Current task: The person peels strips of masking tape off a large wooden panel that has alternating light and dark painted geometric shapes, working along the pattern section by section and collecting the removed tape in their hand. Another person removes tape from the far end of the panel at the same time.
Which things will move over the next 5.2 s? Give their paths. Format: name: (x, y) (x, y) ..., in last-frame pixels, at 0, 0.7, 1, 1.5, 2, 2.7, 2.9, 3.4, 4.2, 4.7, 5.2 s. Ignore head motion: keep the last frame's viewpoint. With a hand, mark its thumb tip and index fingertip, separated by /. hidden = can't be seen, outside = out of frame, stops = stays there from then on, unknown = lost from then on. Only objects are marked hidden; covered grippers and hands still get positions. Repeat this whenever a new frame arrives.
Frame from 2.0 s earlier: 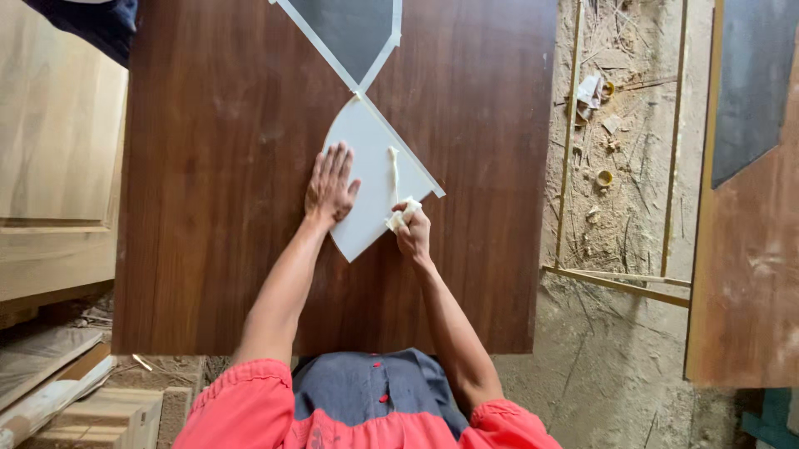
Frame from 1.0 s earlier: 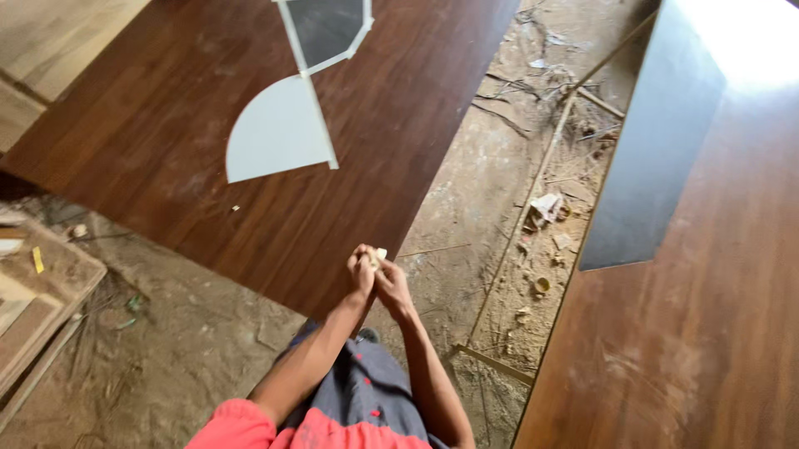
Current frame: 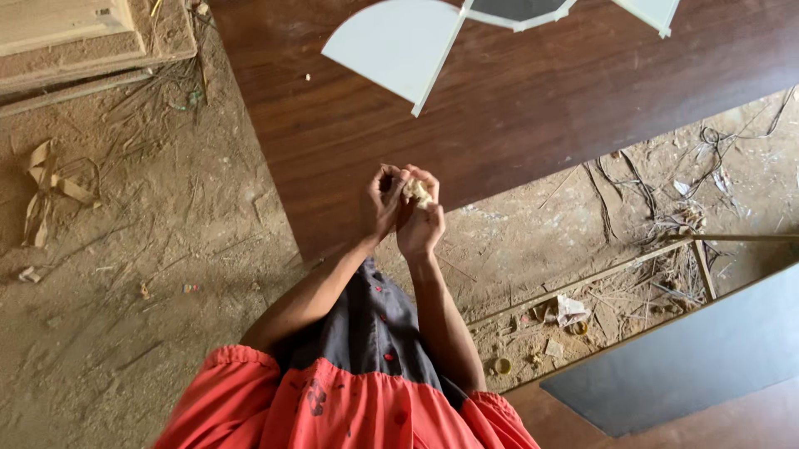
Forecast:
crumpled wad of masking tape: (417, 192) (452, 153) (458, 154) (461, 156) (459, 157) (458, 156) (458, 156) (457, 153) (457, 156) stops
left hand: (405, 174)/(407, 177) (405, 129)/(372, 90) (413, 121)/(375, 89) (413, 126)/(397, 103) (408, 136)/(410, 124) (403, 138)/(403, 130) (406, 133)/(408, 121) (400, 121)/(399, 121) (398, 117)/(399, 120) (395, 121)/(391, 129) (399, 131)/(399, 131)
right hand: (430, 199)/(419, 175) (448, 151)/(449, 138) (461, 145)/(459, 140) (461, 151)/(463, 144) (458, 149)/(463, 145) (457, 149)/(464, 150) (458, 150)/(463, 148) (455, 145)/(464, 146) (455, 150)/(462, 150) (456, 154)/(462, 154) (454, 158)/(460, 159)

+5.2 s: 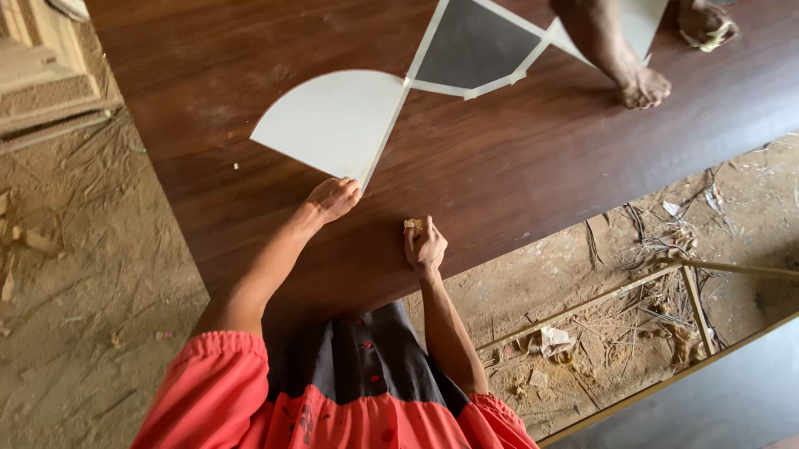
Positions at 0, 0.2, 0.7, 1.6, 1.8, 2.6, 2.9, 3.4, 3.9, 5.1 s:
crumpled wad of masking tape: (413, 226) (413, 223) (410, 227) (411, 228) (411, 230) (401, 227) (382, 214) (382, 203) (382, 192) (385, 165)
long strip of masking tape: (387, 135) (387, 135) (387, 135) (387, 135) (387, 135) (387, 135) (387, 135) (387, 135) (387, 135) (396, 116)
left hand: (354, 195)/(354, 195) (355, 188)/(355, 190) (351, 193)/(347, 195) (355, 192)/(354, 194) (359, 188)/(357, 188) (367, 187)/(364, 184) (369, 181)/(365, 176) (366, 171)/(367, 166) (367, 159)/(375, 156) (365, 164)/(379, 155)
right hand: (412, 223)/(419, 223) (410, 220)/(419, 219) (407, 226)/(416, 225) (409, 226)/(418, 222) (409, 230)/(417, 224) (397, 248)/(396, 224) (379, 211)/(381, 205) (383, 203)/(386, 205) (378, 190)/(380, 174) (378, 167)/(384, 163)

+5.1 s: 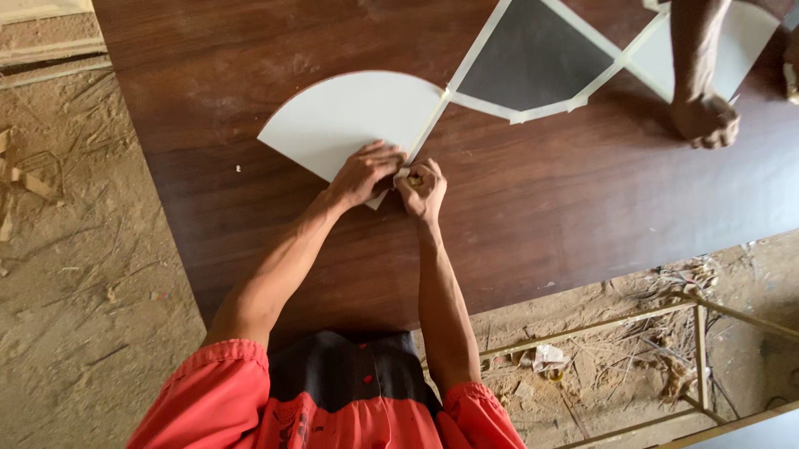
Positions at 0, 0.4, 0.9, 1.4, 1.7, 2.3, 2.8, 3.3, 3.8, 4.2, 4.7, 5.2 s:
crumpled wad of masking tape: (409, 177) (407, 176) (420, 170) (429, 174) (429, 166) (429, 145) (441, 146) (443, 145) (435, 128) (435, 112) (442, 136) (447, 112)
long strip of masking tape: (431, 125) (438, 121) (438, 124) (439, 125) (440, 121) (445, 107) (445, 107) (446, 108) (452, 98) (460, 83) (463, 73) (471, 64)
left hand: (387, 172)/(405, 165) (402, 155)/(410, 150) (408, 183)/(415, 154) (413, 154)/(424, 159) (415, 169)/(421, 152) (411, 155)/(415, 139) (424, 165)/(424, 143) (427, 144)/(428, 138) (422, 151)/(426, 124) (426, 145)/(430, 109) (425, 139)/(436, 112) (424, 136)/(431, 104)
right hand: (401, 179)/(409, 174) (392, 183)/(413, 156) (421, 172)/(418, 162) (412, 165)/(422, 168) (406, 171)/(425, 156) (423, 143)/(430, 133) (437, 139)/(437, 131) (414, 157)/(434, 136) (433, 140)/(438, 132) (430, 131)/(440, 135) (431, 133)/(437, 119) (442, 117)/(446, 108)

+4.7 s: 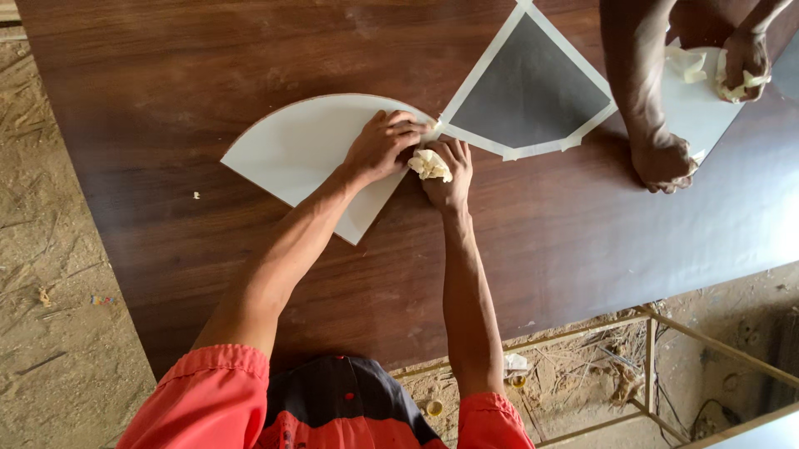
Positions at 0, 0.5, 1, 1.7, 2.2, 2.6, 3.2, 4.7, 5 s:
crumpled wad of masking tape: (429, 165) (435, 138) (456, 130) (457, 106) (481, 75) (510, 67) (506, 78) (468, 106) (473, 105)
long strip of masking tape: (456, 102) (465, 91) (483, 68) (494, 53) (500, 43) (495, 48) (485, 65) (486, 58) (494, 50)
left hand: (410, 163)/(424, 136) (410, 162)/(420, 129) (428, 156)/(430, 140) (426, 131)/(432, 114) (429, 136)/(433, 109) (430, 128)/(432, 124) (441, 132)/(437, 128) (441, 116)/(456, 81) (457, 102)/(459, 92)
right hand: (418, 159)/(425, 147) (430, 142)/(435, 134) (432, 134)/(434, 142) (429, 135)/(450, 133) (467, 82)/(473, 96) (488, 85)/(510, 75) (495, 87)/(490, 96) (456, 95)/(464, 99) (464, 89)/(473, 101)

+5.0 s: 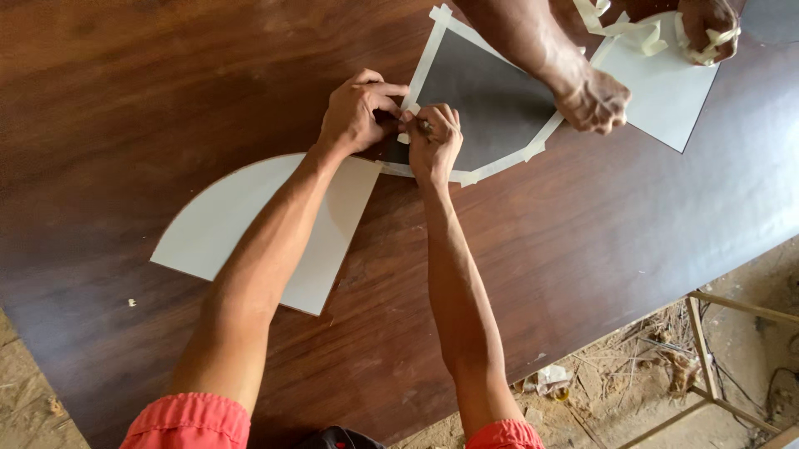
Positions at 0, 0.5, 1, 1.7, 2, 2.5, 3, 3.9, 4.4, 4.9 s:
crumpled wad of masking tape: (418, 126) (414, 116) (430, 70) (422, 95) (419, 75) (416, 73) (430, 55) (434, 35) (465, 23) (458, 17)
long strip of masking tape: (423, 66) (423, 63) (430, 43) (431, 48) (427, 51) (432, 40) (434, 34) hidden hidden hidden
left hand: (402, 126)/(402, 116) (392, 103)/(393, 96) (407, 112)/(403, 75) (405, 66)/(419, 54) (400, 73)/(414, 58) (408, 69)/(415, 44) (420, 77)/(419, 52) (414, 52)/(418, 28) (439, 20)/(440, 17) outside
right hand: (404, 112)/(416, 122) (397, 124)/(413, 100) (429, 75)/(434, 72) (414, 101)/(425, 71) (423, 72)/(422, 65) (428, 74)/(422, 65) (430, 65)/(433, 52) (432, 41)/(437, 27) (448, 14)/(463, 21) (449, 29)/outside

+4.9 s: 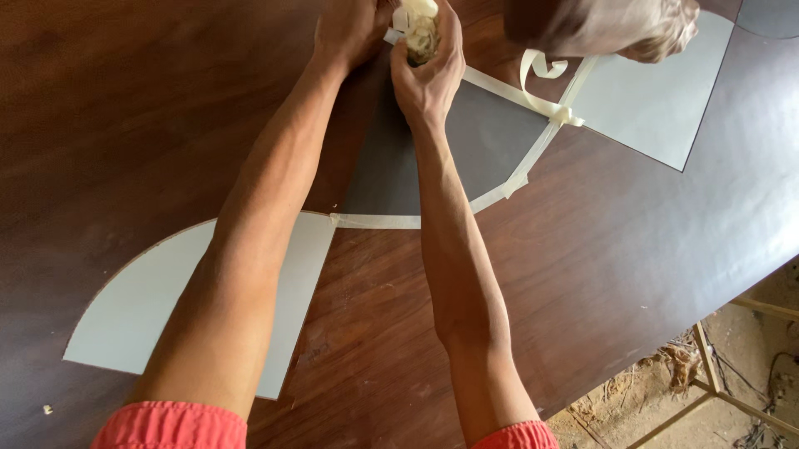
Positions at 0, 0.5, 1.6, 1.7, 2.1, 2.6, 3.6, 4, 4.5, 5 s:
crumpled wad of masking tape: (418, 27) outside (312, 372) (318, 372) (356, 372) (351, 369) (317, 364) (323, 365) (330, 366) (333, 373)
right hand: (409, 42)/(435, 1) (390, 43)/outside (317, 400)/(315, 354) (331, 400)/(320, 362) (392, 322)/(389, 305) (329, 174)/(315, 155) (304, 159)/(280, 153) (295, 158)/(287, 161) (305, 155)/(293, 157) (319, 156)/(306, 158)

